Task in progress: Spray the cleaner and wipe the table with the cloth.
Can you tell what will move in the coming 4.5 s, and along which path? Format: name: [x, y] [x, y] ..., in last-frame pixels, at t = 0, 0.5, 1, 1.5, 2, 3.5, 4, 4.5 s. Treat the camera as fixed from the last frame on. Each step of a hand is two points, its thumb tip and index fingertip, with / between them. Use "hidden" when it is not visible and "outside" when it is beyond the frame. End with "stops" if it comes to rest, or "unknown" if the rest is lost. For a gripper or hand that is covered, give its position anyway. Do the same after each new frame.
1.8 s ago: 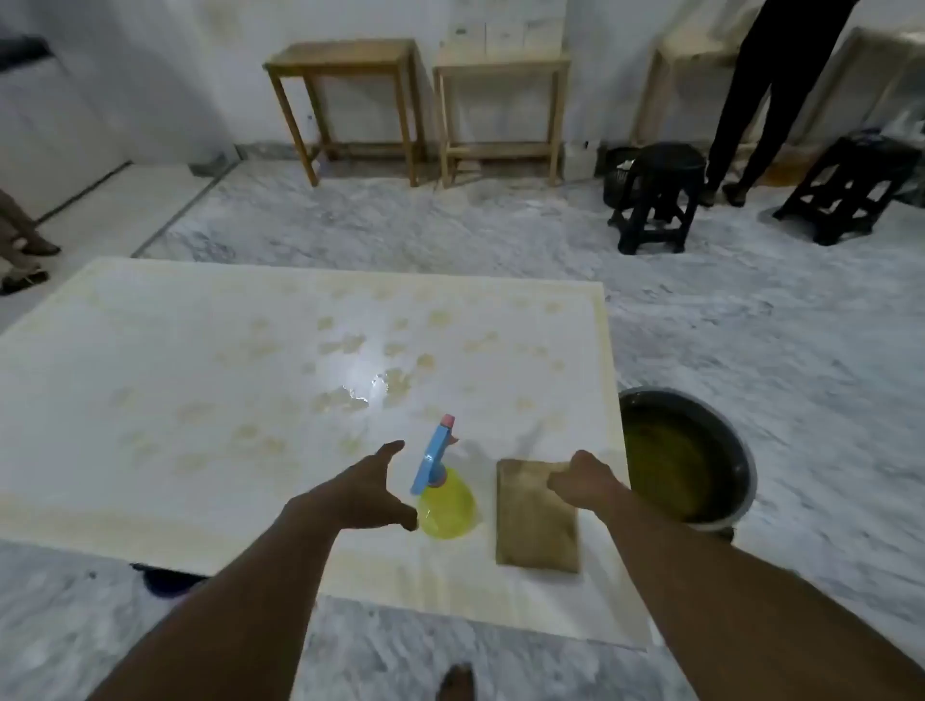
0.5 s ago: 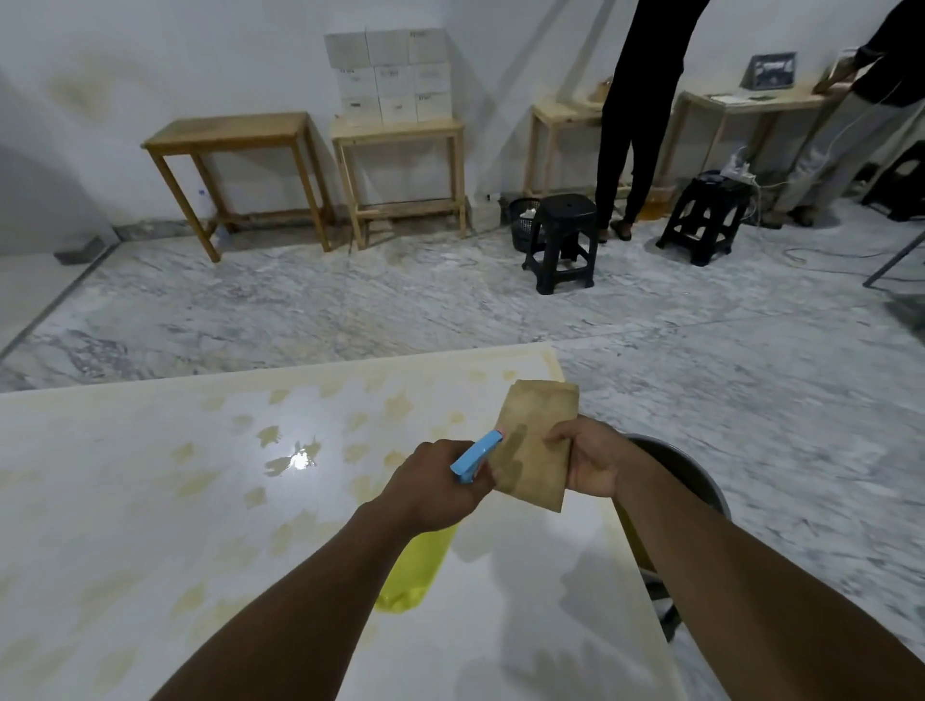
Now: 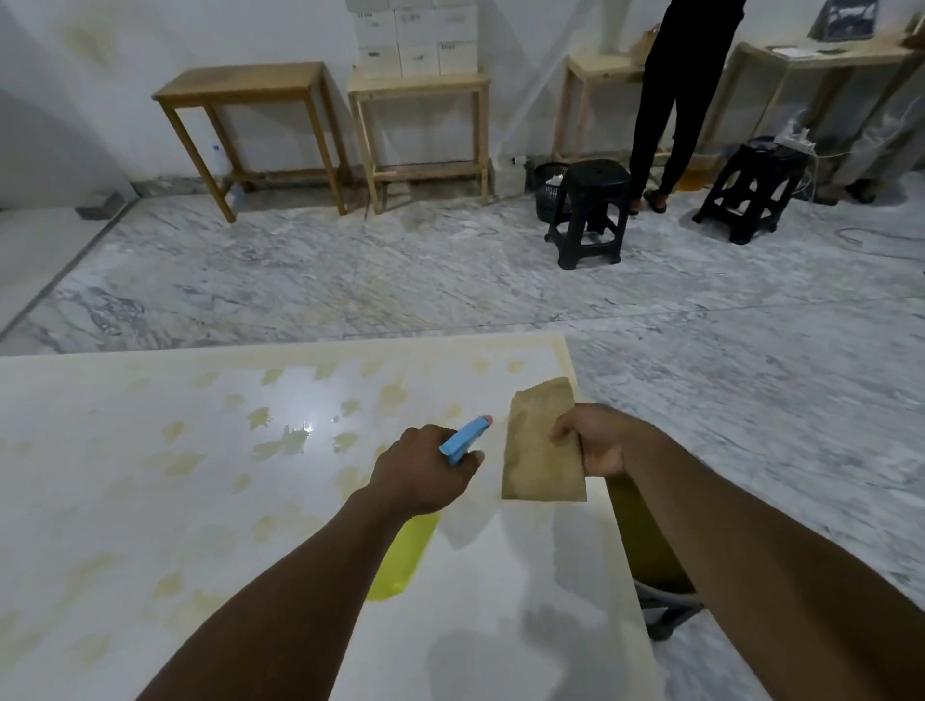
yellow spray bottle with blue nozzle: [412, 535] [396, 549] [375, 690] outside [346, 543] [275, 545] [229, 644] outside
tan folded cloth: [542, 444] [505, 357] [524, 509] [511, 659] [490, 330] [440, 322] [439, 474] outside
left hand: [479, 452]/[452, 469] [424, 456]/[414, 474] [422, 562]/[409, 586] [366, 645]/[348, 679] [388, 454]/[385, 463] [326, 458]/[327, 465] [290, 542]/[296, 539] outside
right hand: [554, 440]/[546, 427] [502, 379]/[489, 358] [509, 531]/[499, 489] [540, 652]/[520, 635] [500, 351]/[495, 336] [451, 340]/[451, 327] [434, 507]/[427, 474] outside

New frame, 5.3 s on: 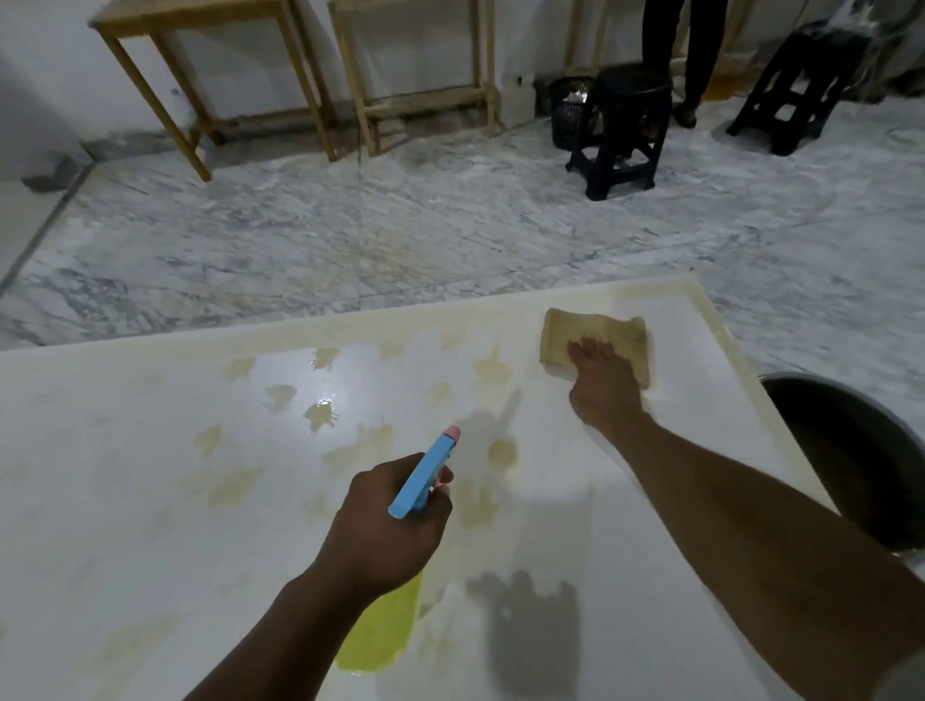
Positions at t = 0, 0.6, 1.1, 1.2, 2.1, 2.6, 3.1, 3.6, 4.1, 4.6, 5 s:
yellow spray bottle with blue nozzle: [389, 606] outside outside outside outside outside [176, 615] outside outside outside [74, 664]
tan folded cloth: [594, 343] outside [508, 506] [514, 377] [493, 668] outside [432, 314] [446, 468] outside [385, 440] [395, 343]
left hand: [439, 488]/[450, 485] outside [305, 604]/[304, 620] [311, 534]/[311, 540] outside outside [258, 486]/[266, 485] [233, 576]/[235, 575] outside [95, 643]/[86, 651] [157, 540]/[168, 528]
right hand: [588, 387]/[574, 351] outside [529, 507]/[507, 477] [520, 374]/[504, 357] outside/[450, 655] outside [439, 330]/[437, 315] [439, 519]/[413, 471] outside [378, 418]/[377, 427] [385, 382]/[374, 350]

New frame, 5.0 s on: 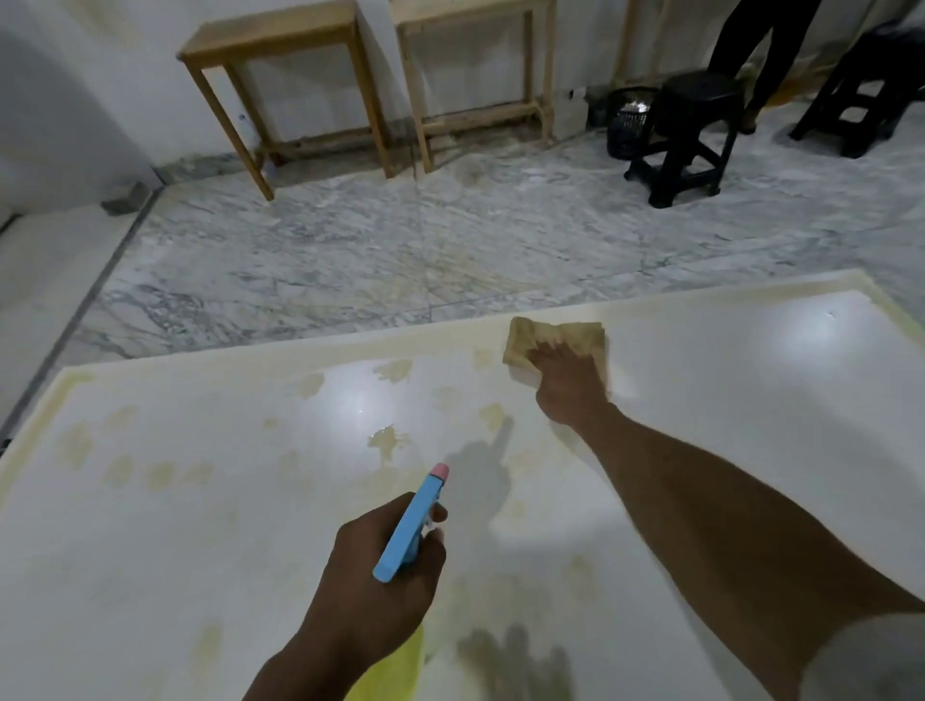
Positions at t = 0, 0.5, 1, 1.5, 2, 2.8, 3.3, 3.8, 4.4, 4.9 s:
yellow spray bottle with blue nozzle: [392, 666] outside outside [252, 688] outside outside [80, 681] outside outside outside
tan folded cloth: [556, 345] [593, 645] outside [471, 315] [490, 475] outside [386, 347] [390, 567] outside [320, 366]
left hand: [431, 538]/[446, 527] outside outside [326, 539]/[337, 530] [285, 640]/[296, 631] outside [175, 547]/[194, 537] outside outside [74, 629]/[93, 617]
right hand: [549, 385]/[530, 354] outside/[551, 640] outside [490, 332]/[480, 330] [495, 530]/[466, 484] outside [400, 364]/[395, 350] [396, 629]/[369, 578] outside [323, 381]/[332, 373]

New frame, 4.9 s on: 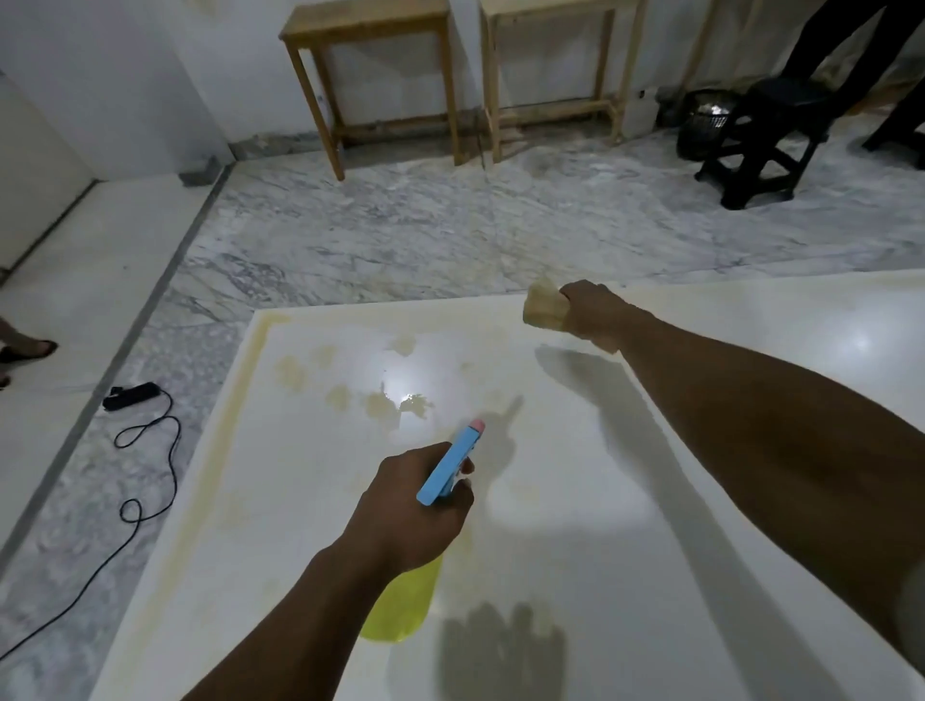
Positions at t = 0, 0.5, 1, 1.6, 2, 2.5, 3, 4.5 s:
yellow spray bottle with blue nozzle: [406, 587] outside outside [284, 644] [307, 580] outside outside outside
tan folded cloth: [552, 309] [552, 463] outside [518, 373] [489, 337] [476, 599] [445, 645] outside
left hand: [463, 481]/[471, 475] [420, 581]/[430, 570] outside [358, 517]/[365, 508] [361, 492]/[367, 482] outside/[315, 688] [251, 698]/[261, 681] outside
right hand: [559, 321]/[558, 317] [559, 507]/[529, 462] outside [511, 371]/[512, 381] [485, 366]/[471, 346] [474, 657]/[451, 595] [475, 629]/[467, 624] outside

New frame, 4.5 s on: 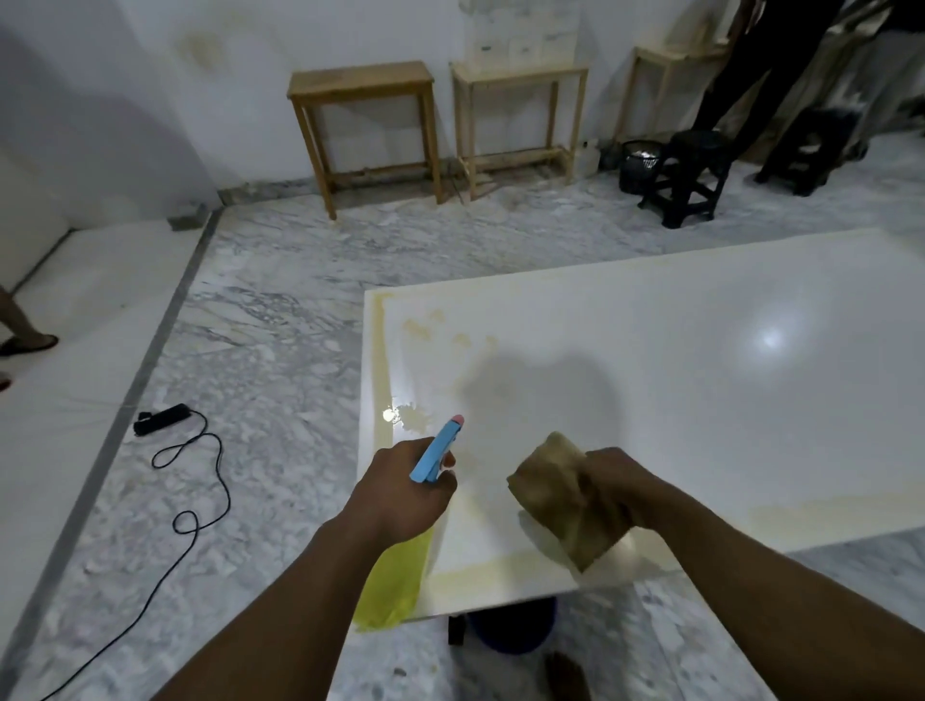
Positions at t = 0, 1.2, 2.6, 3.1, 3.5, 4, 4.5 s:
yellow spray bottle with blue nozzle: [399, 561] [410, 434] [331, 437] [283, 553] [229, 573] [264, 414] [277, 411]
tan folded cloth: [567, 500] [510, 372] [460, 329] [473, 498] [443, 515] [420, 273] [419, 328]
left hand: [447, 470]/[453, 465] [439, 375]/[442, 369] [372, 385]/[379, 379] [342, 474]/[346, 467] [298, 481]/[302, 474] [315, 366]/[316, 363] [324, 368]/[329, 363]
right hand: [578, 474]/[573, 487] [522, 403]/[497, 382] [458, 353]/[455, 342] [481, 537]/[458, 497] [456, 498]/[450, 503] [426, 290]/[425, 288] [420, 352]/[408, 338]

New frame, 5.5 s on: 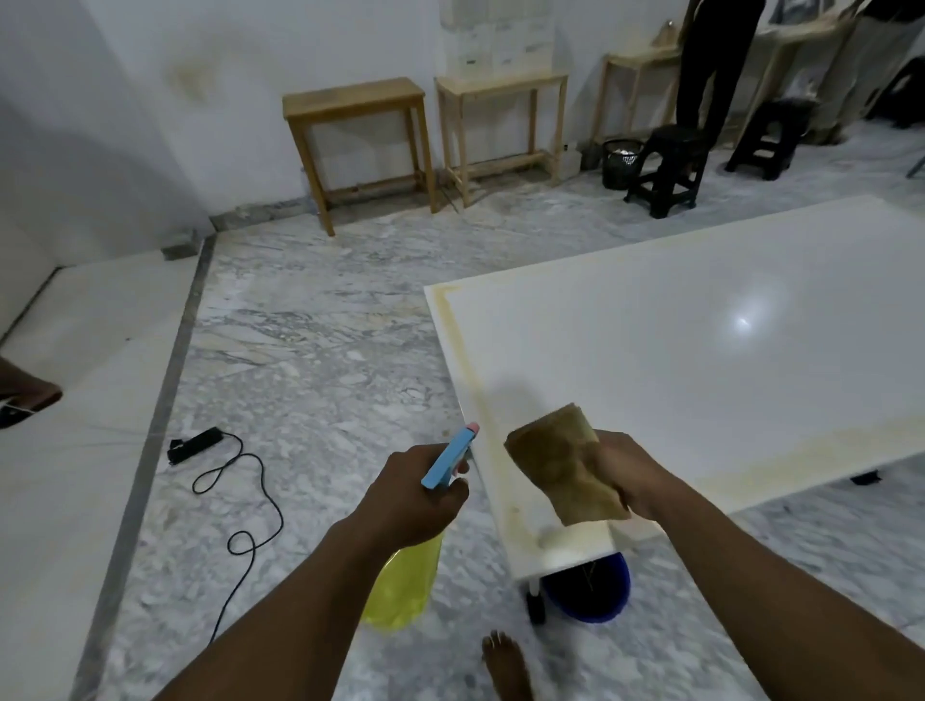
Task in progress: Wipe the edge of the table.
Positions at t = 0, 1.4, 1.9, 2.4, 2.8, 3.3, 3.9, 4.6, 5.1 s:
yellow spray bottle with blue nozzle: [408, 565] [357, 395] [326, 352] [334, 327] [344, 337] [341, 363] [334, 485] [388, 594] [389, 493]
tan folded cloth: [565, 464] [488, 375] [470, 281] [434, 285] [435, 284] [448, 315] [482, 419] [524, 594] [521, 426]
left hand: [463, 477]/[466, 469] [418, 338]/[403, 345] [377, 307]/[367, 313] [377, 296]/[373, 305] [387, 311]/[383, 316] [386, 332]/[386, 335] [394, 439]/[396, 436] [457, 529]/[458, 525] [462, 441]/[449, 445]
right hand: [578, 455]/[567, 459] [494, 362]/[488, 365] [458, 261]/[465, 266] [413, 309]/[429, 282] [426, 297]/[432, 284] [441, 335]/[444, 315] [471, 447]/[477, 417] [550, 597]/[537, 586] [546, 407]/[512, 403]

